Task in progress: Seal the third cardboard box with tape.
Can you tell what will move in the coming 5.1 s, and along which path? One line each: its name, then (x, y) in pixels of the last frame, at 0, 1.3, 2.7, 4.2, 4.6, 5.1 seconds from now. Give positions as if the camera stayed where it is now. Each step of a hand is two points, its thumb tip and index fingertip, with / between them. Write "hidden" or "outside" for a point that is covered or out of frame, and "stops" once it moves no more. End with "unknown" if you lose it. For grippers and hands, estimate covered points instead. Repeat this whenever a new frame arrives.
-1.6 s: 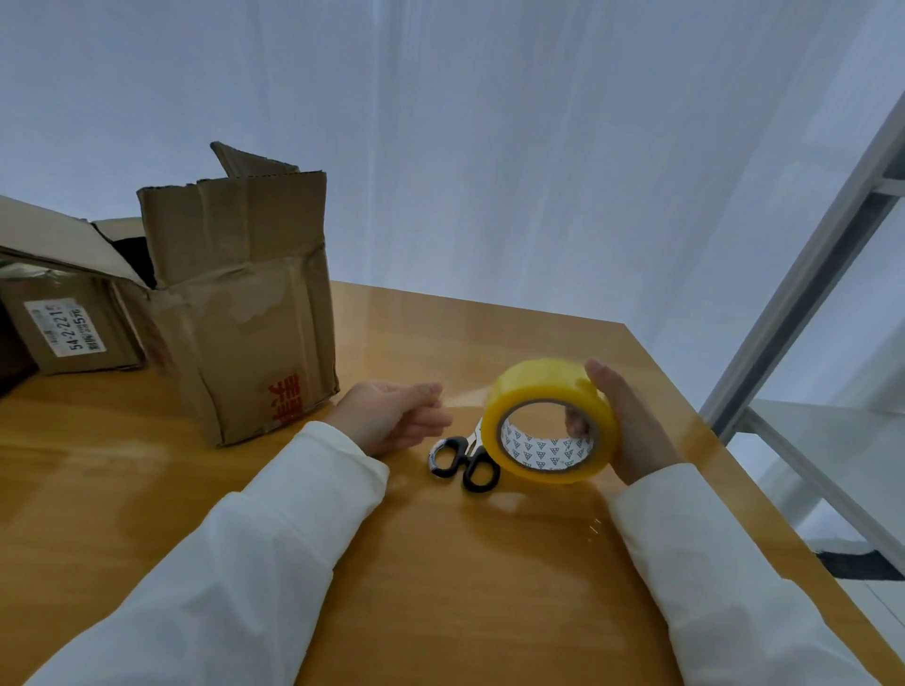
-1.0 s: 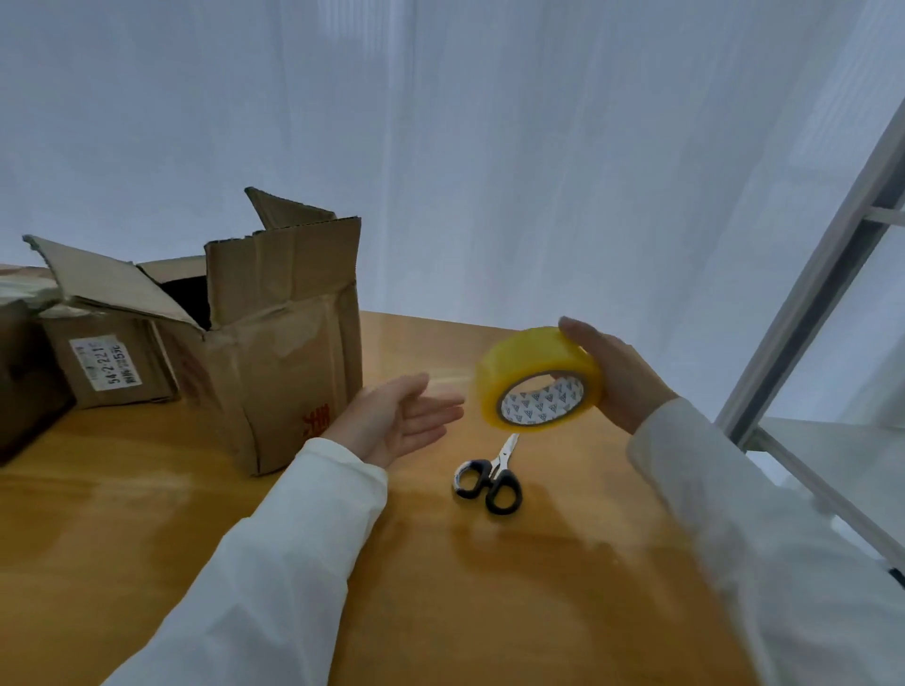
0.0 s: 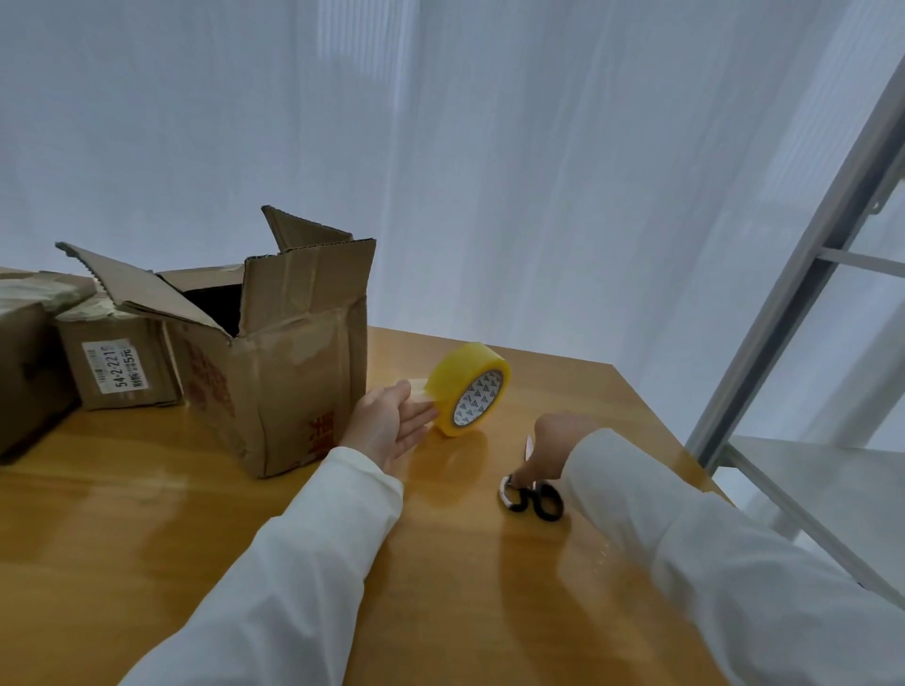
yellow tape roll: (468, 389) (485, 404) (509, 412) (495, 404) stops
black-handled scissors: (530, 487) (497, 453) (487, 438) (487, 447) (530, 382) (609, 461)
short piece of clear tape: hidden hidden hidden (426, 403) (424, 404) (413, 386)
left hand: (405, 381)/(402, 384) (414, 390)/(425, 395) (423, 403)/(428, 404) (413, 400)/(425, 404) (417, 403)/(422, 419) (399, 375)/(437, 391)
right hand: (511, 476)/(548, 465) (517, 439)/(494, 509) (507, 424)/(477, 492) (485, 442)/(485, 484) (523, 387)/(515, 422) (567, 381)/(574, 365)

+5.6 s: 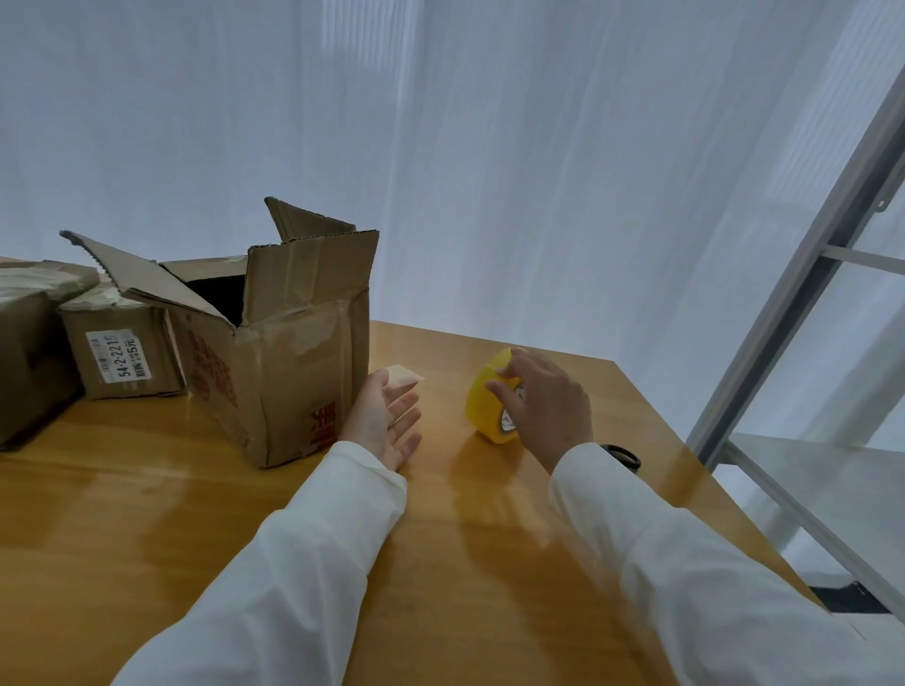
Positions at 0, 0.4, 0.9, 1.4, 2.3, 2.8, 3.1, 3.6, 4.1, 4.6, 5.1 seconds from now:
yellow tape roll: (498, 397) (503, 392) (498, 414) (490, 472) stops
cardboard box with red print: (270, 361) (270, 361) (270, 361) (270, 361) (270, 361) (270, 361) (285, 353) (319, 352) (315, 359) stops
short piece of clear tape: (403, 376) (403, 381) (399, 374) hidden hidden (380, 301) (435, 188) (296, 286) (298, 325) (296, 332) (288, 354)
left hand: (386, 371)/(421, 382) (388, 374)/(410, 383) (384, 368)/(418, 376) (469, 358)/(468, 356) (414, 354)/(374, 294) (369, 352)/(297, 137) (318, 301)/(249, 194) (291, 363)/(317, 338) (276, 359)/(309, 344) (274, 358)/(300, 344) (279, 357)/(277, 300)
right hand: (491, 376)/(502, 375) (511, 372)/(520, 374) (551, 385)/(546, 394) (540, 328)/(531, 377) (426, 324)/(414, 310) (416, 284)/(407, 266) (469, 181)/(458, 161) (298, 283)/(277, 247) (301, 318)/(259, 273) (294, 323)/(256, 280) (290, 338)/(255, 286)

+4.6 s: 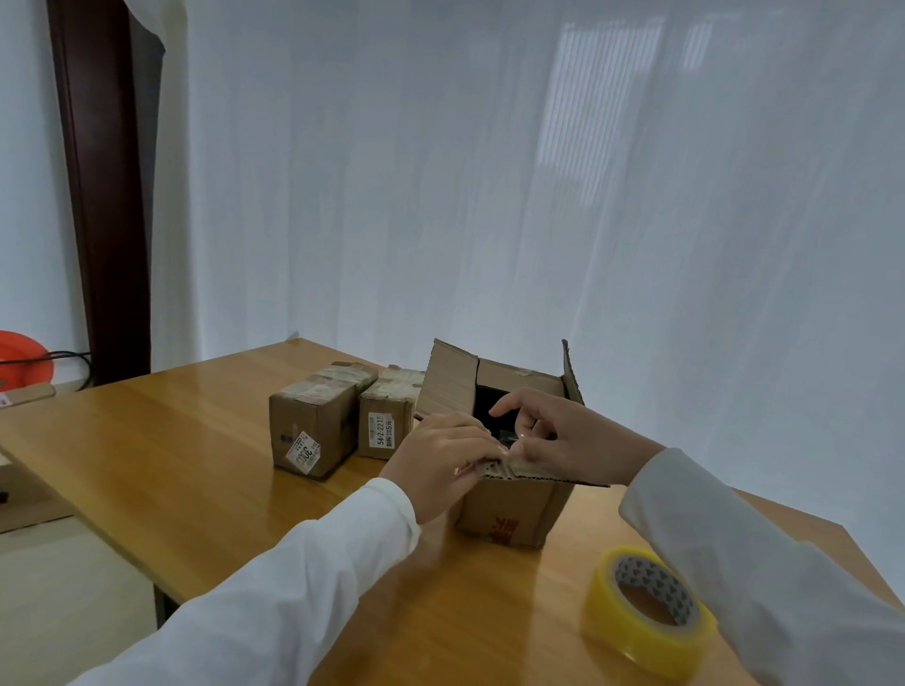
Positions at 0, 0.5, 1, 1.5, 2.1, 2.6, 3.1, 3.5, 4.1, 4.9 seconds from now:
cardboard box with red print: (512, 467) (511, 465) (517, 462) (525, 462) (524, 481) (512, 484) (495, 501) (485, 502) (478, 505) (488, 509)
left hand: (488, 464)/(504, 456) (490, 463)/(496, 424) (522, 475)/(533, 467) (519, 417)/(505, 380) (526, 434)/(505, 439) (495, 429)/(487, 452) (554, 431)/(516, 394) (442, 483)/(455, 438) (472, 425)/(483, 413) (466, 407)/(464, 422)
right hand: (505, 443)/(487, 411) (501, 453)/(485, 414) (499, 430)/(494, 423) (514, 425)/(501, 426) (566, 410)/(574, 387) (518, 442)/(530, 466) (541, 435)/(549, 359) (541, 437)/(526, 421) (558, 394)/(527, 411) (644, 665)/(671, 639)

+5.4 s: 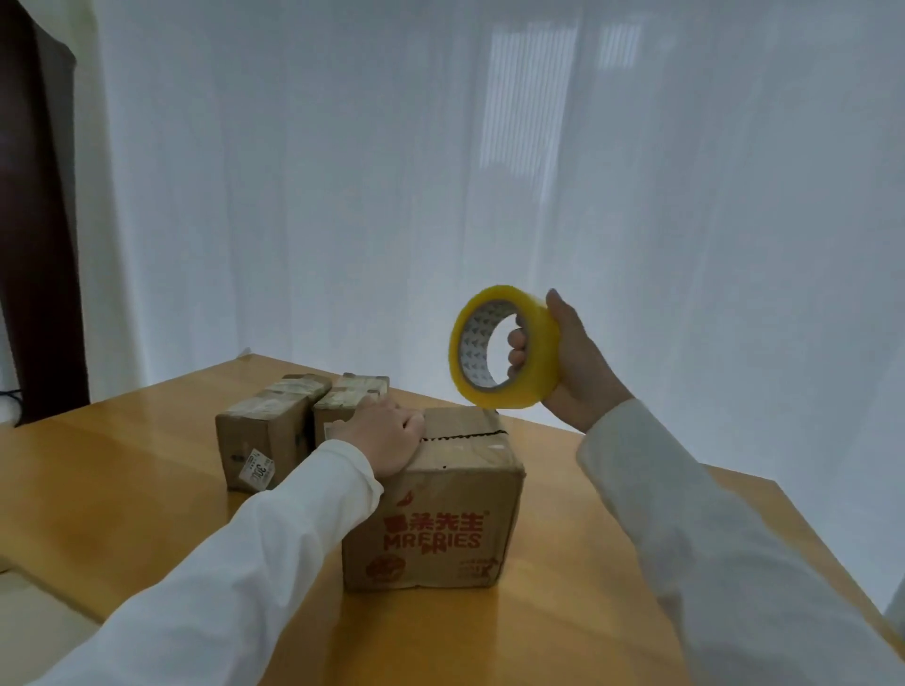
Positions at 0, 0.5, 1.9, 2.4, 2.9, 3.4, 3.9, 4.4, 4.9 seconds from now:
yellow tape roll: (505, 348) (437, 399) (464, 407) (505, 354) (481, 309) (431, 347) (422, 389) (432, 405) (429, 411)
left hand: (413, 409)/(420, 419) (439, 324)/(414, 371) (423, 359)/(433, 375) (429, 336)/(447, 328) (413, 325)/(417, 341) (364, 353)/(360, 371) (301, 397)/(296, 414) (326, 434)/(320, 454) (333, 467)/(323, 483)
right hand: (546, 293)/(508, 322) (492, 322)/(446, 394) (504, 341)/(468, 395) (540, 322)/(522, 331) (556, 279)/(503, 292) (454, 268)/(446, 320) (407, 330)/(433, 369) (415, 360)/(449, 388) (405, 368)/(442, 395)

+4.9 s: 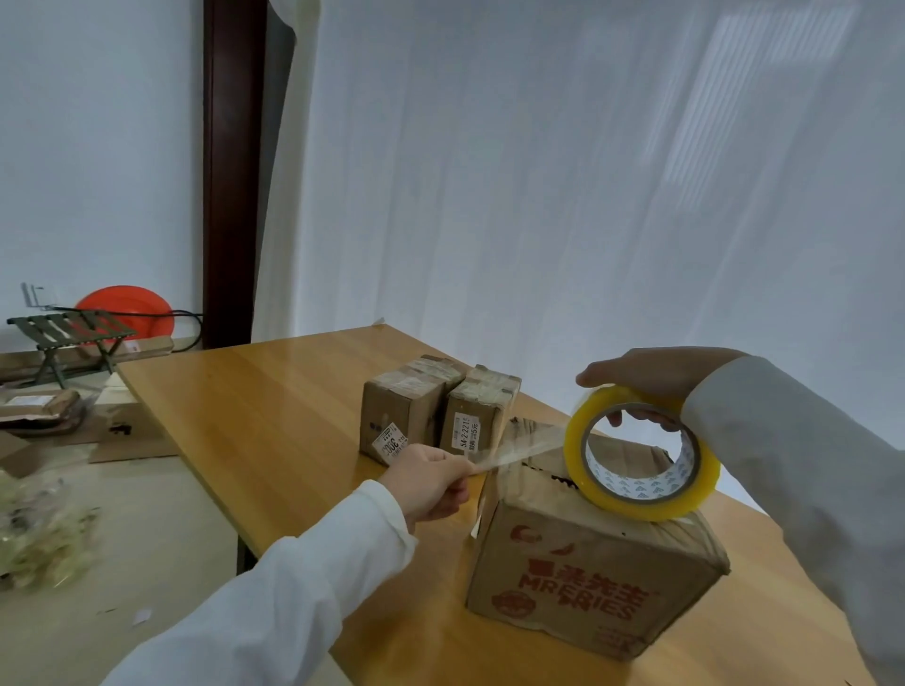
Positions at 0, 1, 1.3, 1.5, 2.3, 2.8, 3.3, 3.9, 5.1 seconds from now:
yellow tape roll: (641, 453) (667, 468) (665, 467) (663, 468) (661, 460) (852, 547) (833, 608) (829, 616) (887, 685)
left hand: (476, 467)/(468, 483) (480, 425)/(499, 464) (479, 433)/(479, 462) (480, 445)/(471, 473) (525, 427)/(511, 435) (538, 432)/(522, 419) (547, 430)/(533, 405) (611, 463)/(610, 432) (709, 486)/(711, 474)
right hand: (574, 382)/(616, 424) (579, 372)/(617, 430) (580, 372)/(616, 429) (577, 374)/(615, 431) (608, 368)/(602, 426) (687, 456)/(771, 509) (674, 492)/(742, 563) (704, 511)/(744, 559) (807, 542)/(799, 583)

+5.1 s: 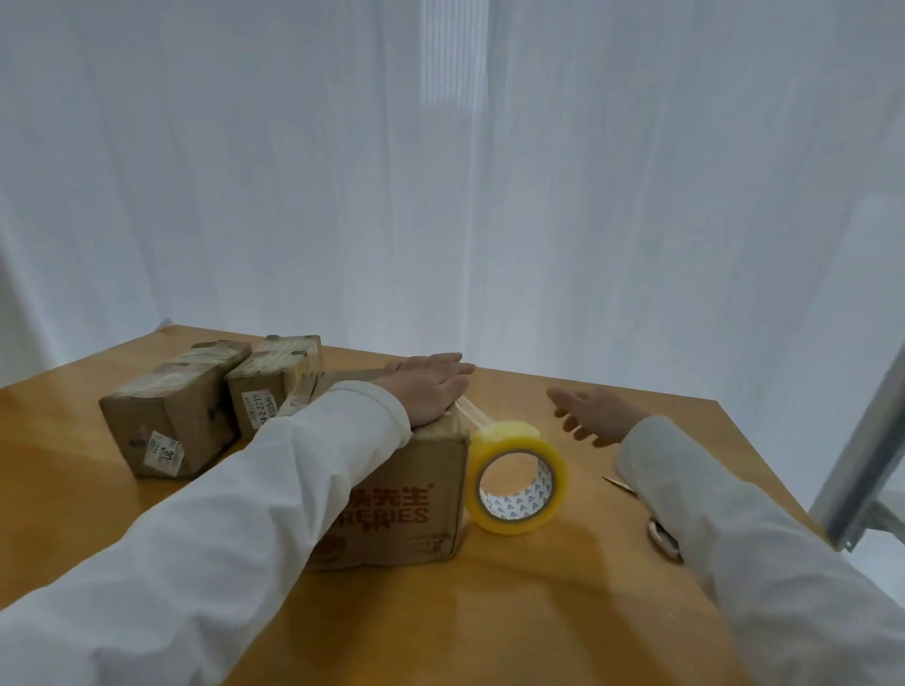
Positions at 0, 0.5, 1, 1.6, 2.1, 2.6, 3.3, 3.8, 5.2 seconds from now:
yellow tape roll: (515, 478) (515, 478) (515, 478) (515, 478) (515, 478) (515, 478) (515, 478) (524, 488) (679, 483)
black-handled scissors: (652, 518) (652, 518) (647, 495) (589, 412) (512, 461) (490, 483) (631, 486) (617, 514) hidden
left hand: (463, 374)/(473, 363) (454, 371)/(469, 367) (454, 370)/(469, 369) (453, 371)/(469, 372) (451, 370)/(467, 372) (451, 368)/(465, 367) (455, 413)/(457, 376) (438, 391)/(454, 377) (614, 460)/(575, 439)

